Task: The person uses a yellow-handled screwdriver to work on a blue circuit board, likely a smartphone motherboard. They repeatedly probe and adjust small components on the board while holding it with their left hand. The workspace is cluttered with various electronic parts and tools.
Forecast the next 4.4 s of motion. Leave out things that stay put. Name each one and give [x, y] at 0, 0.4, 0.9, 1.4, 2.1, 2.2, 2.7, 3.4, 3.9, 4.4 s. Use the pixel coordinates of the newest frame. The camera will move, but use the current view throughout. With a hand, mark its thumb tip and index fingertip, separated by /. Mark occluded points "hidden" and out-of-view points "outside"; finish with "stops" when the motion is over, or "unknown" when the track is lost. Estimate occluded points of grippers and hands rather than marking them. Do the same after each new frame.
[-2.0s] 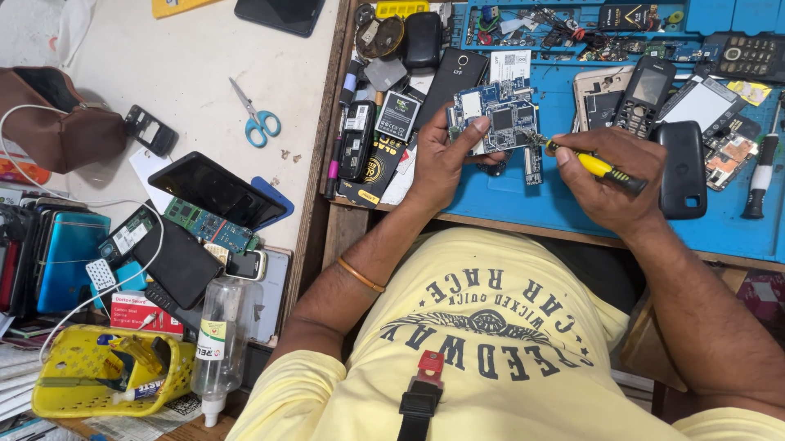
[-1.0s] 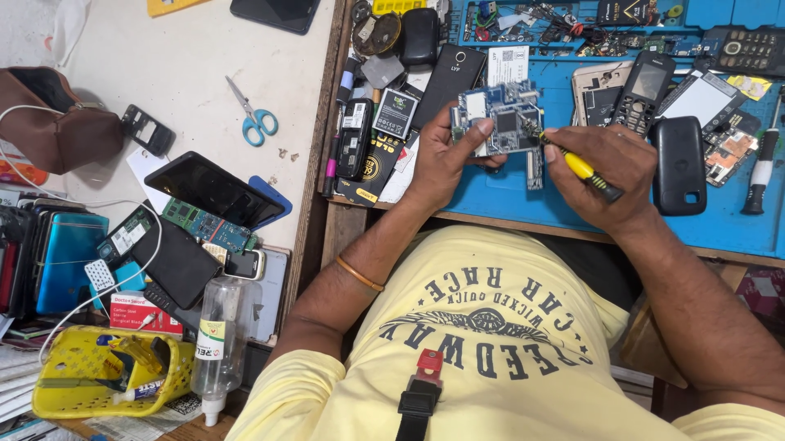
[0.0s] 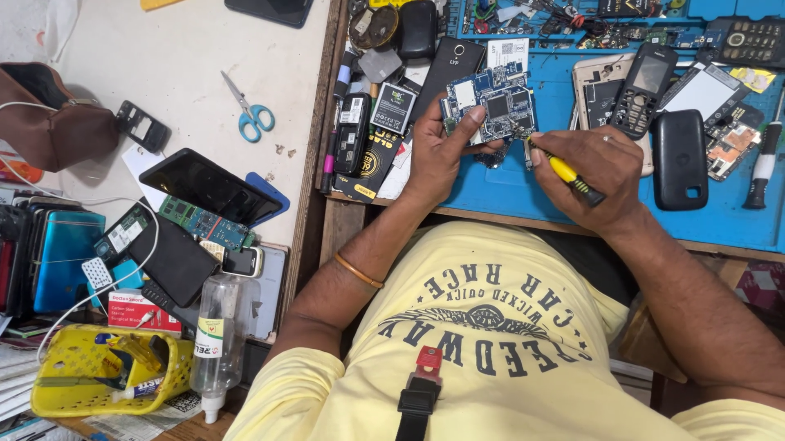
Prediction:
blue circuit board: [492, 105] [496, 107] [494, 105] [495, 105] [499, 106] [498, 107] [507, 115] stops
yellow and black screwdriver: [561, 168] [555, 169] [558, 171] [540, 182] [538, 182] [539, 182] [565, 158] [543, 178] [592, 157] [615, 142]
left hand: [478, 111]/[481, 97] [485, 114]/[486, 101] [481, 112]/[484, 98] [482, 112]/[485, 100] [486, 114]/[489, 101] [486, 114]/[490, 103] [493, 124]/[497, 108] [491, 123]/[496, 110] [492, 123]/[496, 104] [492, 129]/[502, 109]
right hand: [535, 152]/[537, 142] [531, 157]/[530, 143] [535, 156]/[533, 145] [522, 162]/[520, 151] [521, 161]/[520, 149] [521, 161]/[521, 149] [536, 148]/[536, 137] [524, 157]/[523, 143] [562, 137]/[560, 128] [584, 126]/[579, 121]

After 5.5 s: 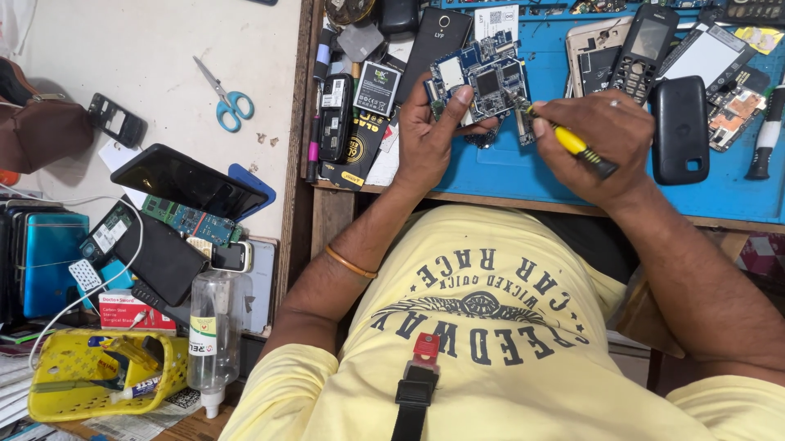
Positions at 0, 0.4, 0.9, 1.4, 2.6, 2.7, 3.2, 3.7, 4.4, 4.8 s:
blue circuit board: [481, 82] [482, 81] [490, 81] [481, 78] [489, 84] [491, 83] [496, 84] [497, 85] [493, 81] [482, 75]
yellow and black screwdriver: [565, 137] [532, 161] [522, 156] [560, 135] [567, 130] [566, 131] [546, 153] [554, 148] [533, 161] [524, 165]
left hand: [462, 94]/[469, 78] [464, 90]/[471, 73] [472, 97]/[479, 78] [462, 89]/[469, 69] [470, 98]/[476, 79] [471, 101]/[477, 80] [477, 108]/[479, 74] [480, 109]/[480, 74] [475, 104]/[476, 74] [462, 97]/[468, 75]
right hand: [535, 124]/[537, 116] [509, 141]/[511, 129] [504, 133]/[504, 116] [530, 125]/[530, 112] [541, 113]/[544, 103] [540, 114]/[542, 104] [532, 127]/[531, 114] [529, 127]/[530, 111] [513, 137]/[511, 125] [506, 142]/[506, 131]

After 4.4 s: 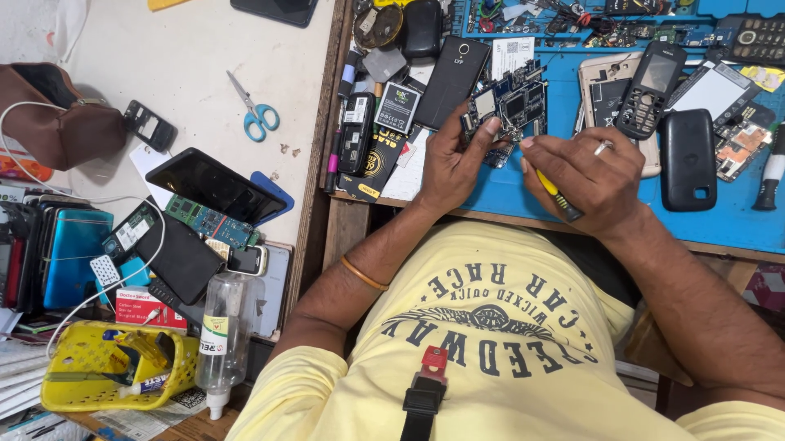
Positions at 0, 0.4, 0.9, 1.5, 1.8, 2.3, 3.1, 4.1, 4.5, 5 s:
blue circuit board: [509, 105] [499, 100] [496, 102] [494, 102] [502, 111] [512, 111] [506, 99] [535, 70] [535, 75] [520, 99]
yellow and black screwdriver: [546, 183] [537, 186] [571, 161] [566, 166] [567, 164] [568, 167] [575, 174] [619, 126] [612, 126] [597, 134]
left hand: [491, 127]/[493, 99] [479, 119]/[486, 99] [476, 114]/[485, 99] [472, 112]/[481, 100] [482, 119]/[492, 104] [494, 128]/[503, 110] [490, 113]/[495, 90] [512, 77]/[521, 69] [515, 79]/[525, 65] [500, 102]/[509, 90]
right hand: [526, 159]/[526, 148] [520, 163]/[520, 153] [542, 148]/[542, 138] [544, 148]/[544, 136] [544, 148]/[545, 134] [541, 153]/[540, 140] [552, 153]/[552, 143] [590, 121]/[596, 107] [586, 123]/[586, 109] [569, 135]/[575, 117]

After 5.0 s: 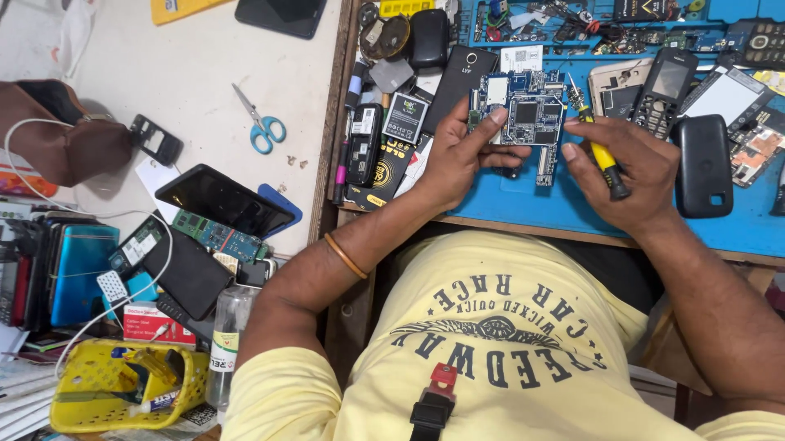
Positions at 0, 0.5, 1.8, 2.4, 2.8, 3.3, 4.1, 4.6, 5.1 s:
blue circuit board: [519, 110] [520, 103] [542, 125] [560, 131] [556, 132] [551, 135] [549, 128] [556, 124] [553, 132]
yellow and black screwdriver: [596, 145] [599, 154] [653, 113] [621, 125] [627, 127] [623, 131] [612, 129] stops
left hand: [499, 113]/[508, 101] [494, 117]/[508, 105] [518, 133]/[532, 118] [527, 147]/[544, 123] [525, 148]/[539, 129] [523, 154]/[537, 133] [518, 136]/[521, 95] [505, 125]/[510, 83] [499, 119]/[506, 105]
right hand: [568, 146]/[574, 128] [593, 151]/[594, 115] [628, 113]/[615, 96] [619, 108]/[596, 121] [609, 119]/[590, 124] [598, 137]/[589, 128] [582, 133]/[582, 137] [587, 128]/[580, 121] [582, 133]/[577, 133]

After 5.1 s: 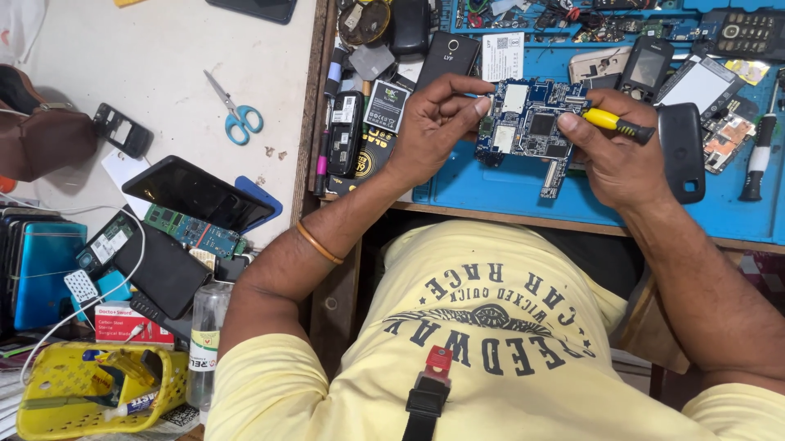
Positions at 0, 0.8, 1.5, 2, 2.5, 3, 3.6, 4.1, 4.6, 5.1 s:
blue circuit board: [536, 120] [546, 108] [545, 107] [532, 87] [538, 105] [542, 119] [537, 97] [536, 100] [522, 107] [525, 103]
yellow and black screwdriver: [597, 116] [611, 113] [618, 107] [604, 105] [613, 108] [614, 111] [601, 119] [599, 123] [576, 148] [576, 144]
left hand: [481, 107]/[489, 92] [492, 129]/[492, 69] [500, 147]/[495, 76] [486, 117]/[480, 59] [494, 127]/[496, 74] [496, 135]/[502, 90] [479, 112]/[488, 72] [473, 108]/[479, 94] [473, 105]/[478, 80] [474, 105]/[478, 82]
right hand: [565, 120]/[560, 121] [579, 113]/[573, 105] [577, 115]/[586, 91] [566, 124]/[573, 81] [585, 106]/[583, 99] [585, 108]/[585, 102] [567, 116]/[560, 115] [566, 121]/[558, 119] [533, 146]/[555, 143] [539, 143]/[552, 144]

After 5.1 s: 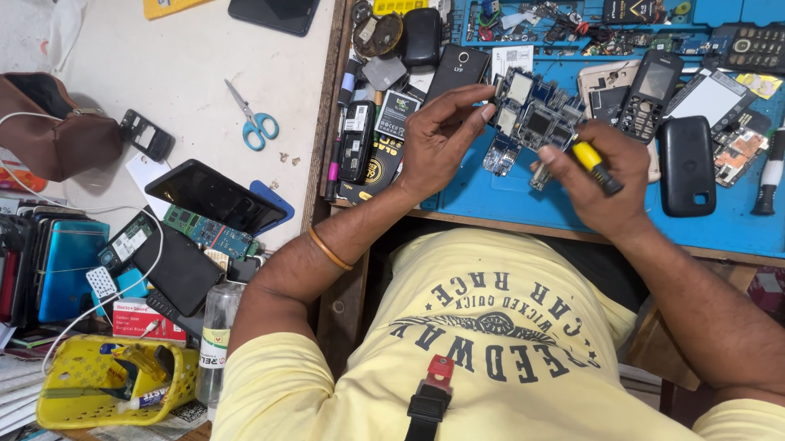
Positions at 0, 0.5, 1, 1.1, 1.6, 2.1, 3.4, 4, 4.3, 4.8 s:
blue circuit board: [535, 114] [550, 103] [538, 115] [537, 116] [551, 127] [553, 134] [531, 112] [533, 92] [529, 96] [521, 104]
yellow and black screwdriver: [585, 154] [611, 130] [599, 134] [596, 136] [620, 131] [626, 131] [605, 139] [612, 136] [607, 138] [588, 151]
left hand: [486, 116]/[490, 93] [482, 113]/[492, 81] [482, 113]/[495, 95] [481, 111]/[494, 101] [496, 130]/[502, 121] [501, 138]/[506, 126] [473, 109]/[485, 102] [468, 97]/[485, 75] [474, 101]/[486, 89] [472, 99]/[475, 84]
right hand: [548, 153]/[562, 154] [580, 125]/[578, 115] [567, 137]/[560, 129] [564, 140]/[559, 131] [595, 114]/[581, 138] [601, 111]/[584, 134] [571, 133]/[565, 139] [578, 124]/[569, 134] [574, 129]/[565, 138] [552, 148]/[549, 153]

